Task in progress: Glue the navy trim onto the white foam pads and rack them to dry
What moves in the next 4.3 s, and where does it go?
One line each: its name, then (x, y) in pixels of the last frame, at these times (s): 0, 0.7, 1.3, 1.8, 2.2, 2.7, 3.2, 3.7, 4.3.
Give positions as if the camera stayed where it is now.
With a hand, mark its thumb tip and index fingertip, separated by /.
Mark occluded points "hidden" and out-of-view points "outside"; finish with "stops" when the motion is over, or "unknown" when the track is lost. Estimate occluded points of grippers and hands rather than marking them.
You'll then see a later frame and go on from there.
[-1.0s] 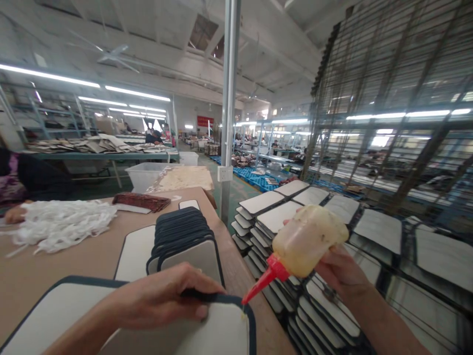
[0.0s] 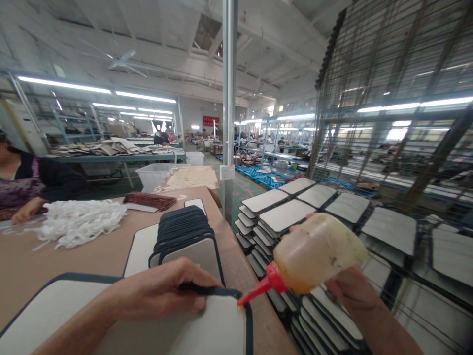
glue squeeze bottle with red nozzle: (314, 256) (312, 266) (315, 278) (315, 281) (321, 275) (322, 269) (323, 274) (328, 283) (334, 295)
white foam pad with navy trim: (129, 328) (145, 340) (139, 354) (147, 347) (178, 309) (206, 290) (213, 285) stops
right hand: (332, 270)/(314, 222) (321, 278)/(311, 235) (323, 291)/(311, 242) (325, 296)/(317, 243) (327, 288)/(334, 244) (328, 281)/(334, 244) (333, 286)/(330, 245) (336, 295)/(336, 254) (338, 311)/(332, 265)

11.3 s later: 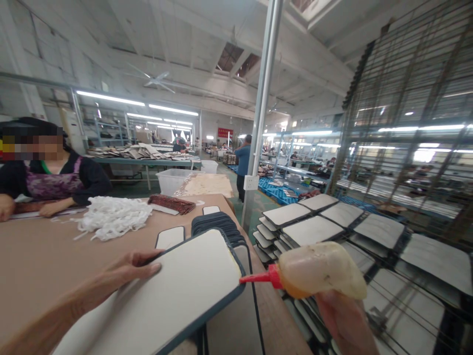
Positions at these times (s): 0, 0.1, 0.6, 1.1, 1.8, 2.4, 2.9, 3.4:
glue squeeze bottle with red nozzle: (314, 271) (315, 272) (310, 271) (302, 275) (292, 284) (287, 293) (287, 297) hidden
white foam pad with navy trim: (163, 301) (165, 297) (185, 290) (186, 292) (183, 300) (182, 296) (184, 293) (187, 291)
left hand: (168, 263)/(178, 256) (168, 264)/(179, 257) (175, 269)/(184, 267) (176, 275)/(183, 271) (177, 270)/(183, 271) (184, 259)/(187, 265) (189, 250)/(188, 258) (193, 242)/(192, 249)
right hand: (321, 285)/(321, 250) (319, 285)/(321, 251) (314, 277)/(328, 250) (304, 281)/(314, 258) (298, 294)/(304, 262) (294, 302)/(296, 265) (295, 308)/(294, 269) unknown

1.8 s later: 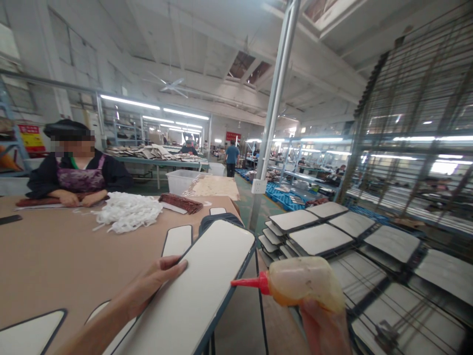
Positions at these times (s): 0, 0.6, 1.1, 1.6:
glue squeeze bottle with red nozzle: (301, 283) (296, 290) (295, 294) hidden
left hand: (192, 262)/(196, 264) (199, 252)/(199, 259) (203, 244)/(201, 252) (206, 237)/(204, 244)
right hand: (307, 291)/(312, 264) (304, 297)/(305, 265) (304, 303)/(303, 269) unknown

